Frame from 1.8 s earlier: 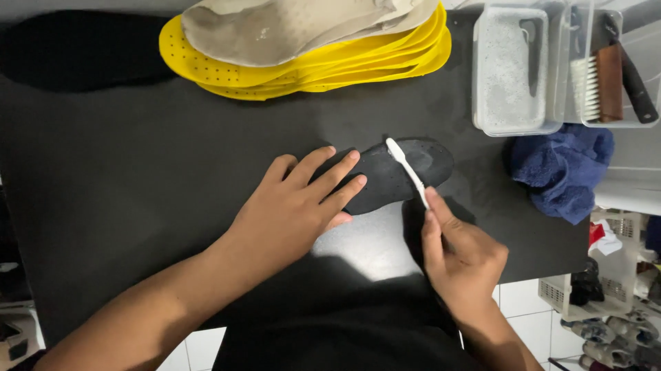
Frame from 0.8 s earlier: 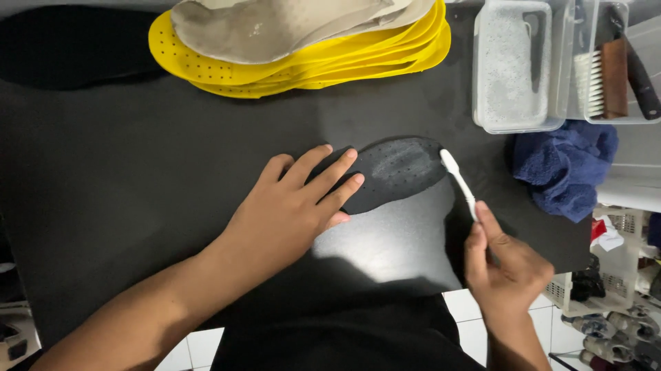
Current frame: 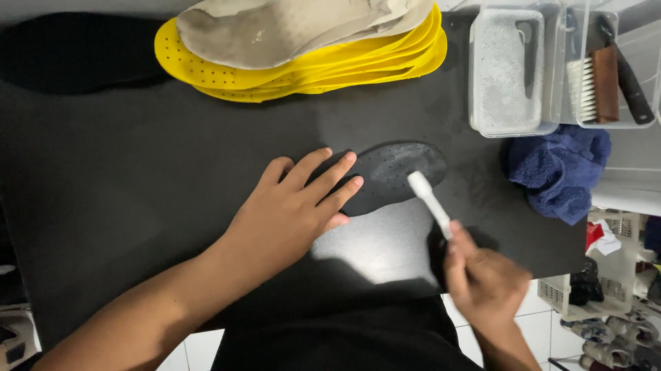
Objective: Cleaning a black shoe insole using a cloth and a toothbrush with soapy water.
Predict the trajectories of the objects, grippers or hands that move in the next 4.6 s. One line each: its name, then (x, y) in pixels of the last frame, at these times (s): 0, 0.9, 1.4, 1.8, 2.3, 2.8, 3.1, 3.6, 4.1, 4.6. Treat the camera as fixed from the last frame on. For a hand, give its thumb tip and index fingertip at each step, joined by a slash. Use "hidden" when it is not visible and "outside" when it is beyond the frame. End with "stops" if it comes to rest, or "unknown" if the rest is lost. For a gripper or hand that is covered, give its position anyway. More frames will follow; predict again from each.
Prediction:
white and teal toothbrush: (445, 224) (431, 194) (415, 199) (438, 198) (415, 221) (410, 234) (452, 224) (461, 197) (470, 199) (447, 228)
right hand: (458, 243)/(458, 228) (433, 220)/(434, 211) (427, 228)/(428, 204) (446, 230)/(448, 205) (430, 246)/(430, 224) (424, 259)/(423, 238) (455, 249)/(459, 229) (467, 219)/(468, 201) (475, 225)/(477, 208) (459, 246)/(459, 228)

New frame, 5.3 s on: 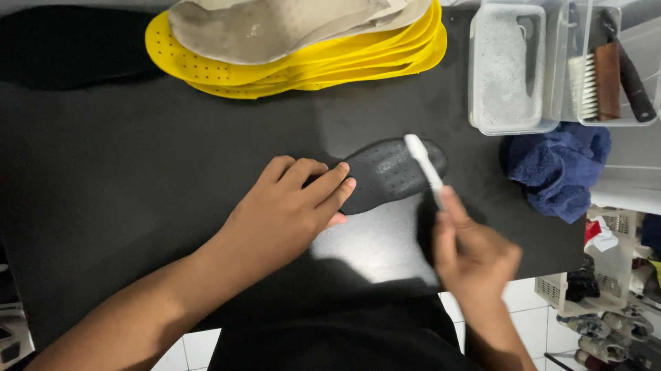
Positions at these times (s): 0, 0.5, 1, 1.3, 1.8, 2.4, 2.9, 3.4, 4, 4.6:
white and teal toothbrush: (438, 190) (391, 197) (471, 203) (434, 231) (459, 217) (436, 191) (410, 196) (411, 201) (407, 221) (415, 231)
right hand: (446, 219)/(450, 216) (408, 222)/(403, 207) (478, 228)/(481, 210) (450, 250)/(448, 238) (468, 239)/(462, 224) (448, 221)/(441, 204) (427, 227)/(426, 201) (423, 231)/(421, 207) (424, 246)/(420, 227) (430, 257)/(428, 237)

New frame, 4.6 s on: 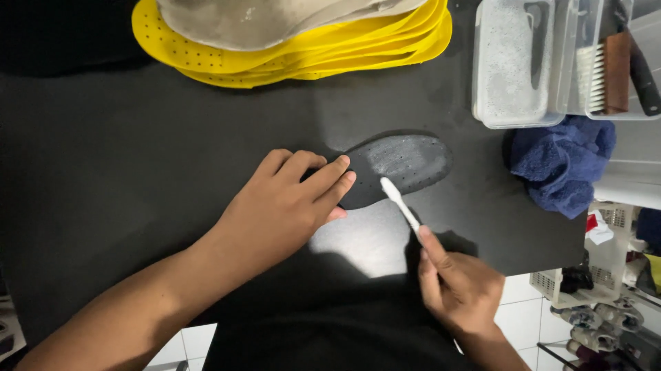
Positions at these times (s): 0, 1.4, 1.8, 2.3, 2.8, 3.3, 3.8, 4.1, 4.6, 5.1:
black insole with grey perforated underside: (372, 173) (374, 174) (372, 174) (374, 173) (370, 175) (361, 185) (356, 190) (353, 191) (357, 190) (350, 196)
white and teal toothbrush: (416, 226) (439, 186) (454, 221) (438, 193) (639, 126) (611, 77) stops
blue cloth: (561, 164) (561, 164) (561, 164) (561, 164) (561, 164) (561, 164) (522, 192) (395, 196) (441, 178) (398, 184)
left hand: (342, 215)/(347, 176) (343, 212)/(347, 177) (345, 211)/(349, 176) (343, 212)/(349, 177) (341, 213)/(347, 178) (325, 222)/(340, 191) (336, 224)/(332, 200) (338, 223)/(326, 202) (336, 224)/(329, 197) (333, 226)/(329, 199)
right hand: (431, 251)/(429, 232) (444, 218)/(448, 196) (454, 245)/(459, 226) (445, 223)/(440, 212) (640, 141)/(639, 148) outside/(632, 208) (507, 204)/(533, 180) (368, 227)/(370, 184) (419, 192)/(420, 147) (389, 212)/(370, 151)

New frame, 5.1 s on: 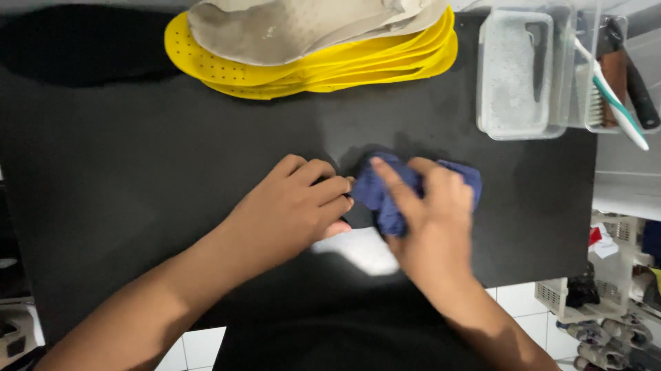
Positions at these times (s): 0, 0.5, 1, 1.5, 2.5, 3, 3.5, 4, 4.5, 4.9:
black insole with grey perforated underside: (362, 203) (370, 198) (371, 198) (384, 193) (371, 204) (370, 201) (368, 204) (366, 204) (359, 208) (359, 221)
white and teal toothbrush: (607, 93) (607, 93) (607, 93) (607, 93) (607, 93) (608, 94) (623, 133) (624, 148) (559, 154) (607, 162)
blue cloth: (408, 192) (459, 179) (438, 186) (501, 190) (537, 180) (549, 186) stops
left hand: (344, 231)/(341, 205) (346, 230)/(341, 205) (346, 237)/(341, 204) (350, 222)/(349, 204) (344, 238)/(351, 193) (343, 238)/(350, 194) (344, 260)/(333, 213) (320, 204)/(353, 193) (342, 252)/(336, 209) (333, 248)/(339, 205)
right hand: (398, 219)/(381, 160) (443, 191)/(448, 148) (425, 215)/(414, 158) (481, 195)/(501, 163) (526, 179)/(546, 154) (617, 123)/(635, 112) (641, 178)/(633, 152) (631, 179)/(619, 165) (566, 177)/(548, 170) (607, 183)/(585, 178)

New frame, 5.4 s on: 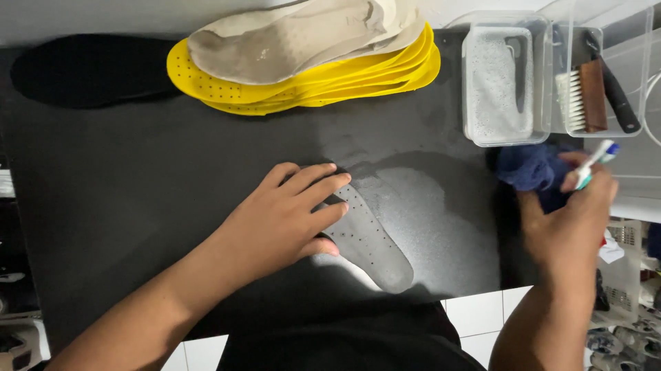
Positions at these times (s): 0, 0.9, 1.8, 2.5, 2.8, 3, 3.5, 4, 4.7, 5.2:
black insole with grey perforated underside: (356, 227) (364, 203) (376, 192) (378, 192) (379, 192) (379, 193) (381, 193) (388, 200) (384, 189) (384, 188)
white and teal toothbrush: (585, 176) (523, 155) (499, 186) (401, 221) (399, 218) (420, 203) (367, 232) (452, 209) (465, 194) (473, 195)
left hand: (332, 254)/(337, 212) (314, 252)/(333, 203) (330, 230)/(339, 195) (334, 233)/(339, 198) (334, 237)/(319, 210) (323, 237)/(325, 207) (324, 238)/(312, 197) (333, 243)/(338, 197) (342, 244)/(313, 209) (340, 246)/(313, 207)
right hand: (526, 182)/(561, 164) (529, 164)/(535, 153) (509, 202)/(506, 188) (418, 238)/(416, 216) (408, 238)/(407, 213) (424, 225)/(422, 206) (384, 248)/(381, 223) (455, 227)/(457, 211) (468, 211)/(467, 200) (479, 211)/(481, 197)

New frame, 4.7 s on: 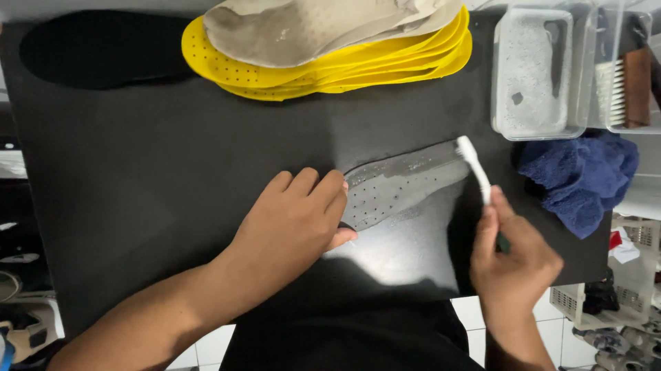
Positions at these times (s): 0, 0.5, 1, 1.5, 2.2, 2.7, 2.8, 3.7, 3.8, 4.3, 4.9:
white and teal toothbrush: (486, 192) (494, 193) (484, 209) (480, 214) (452, 188) (445, 198) (417, 207) (377, 228) (399, 222) (414, 224) (461, 194)
left hand: (354, 239)/(325, 203) (352, 241)/(326, 200) (352, 242)/(325, 203) (349, 242)/(331, 196) (349, 241)/(330, 195) (342, 232)/(339, 187) (341, 232)/(336, 190) (335, 230)/(313, 205) (332, 228)/(317, 198) (339, 235)/(346, 185) (340, 236)/(346, 186)
right hand: (488, 210)/(488, 198) (500, 210)/(502, 196) (485, 227)/(491, 209) (481, 232)/(485, 216) (457, 208)/(458, 191) (448, 217)/(453, 197) (421, 228)/(425, 206) (390, 243)/(386, 221) (411, 235)/(407, 228) (427, 237)/(424, 232) (463, 213)/(462, 197)

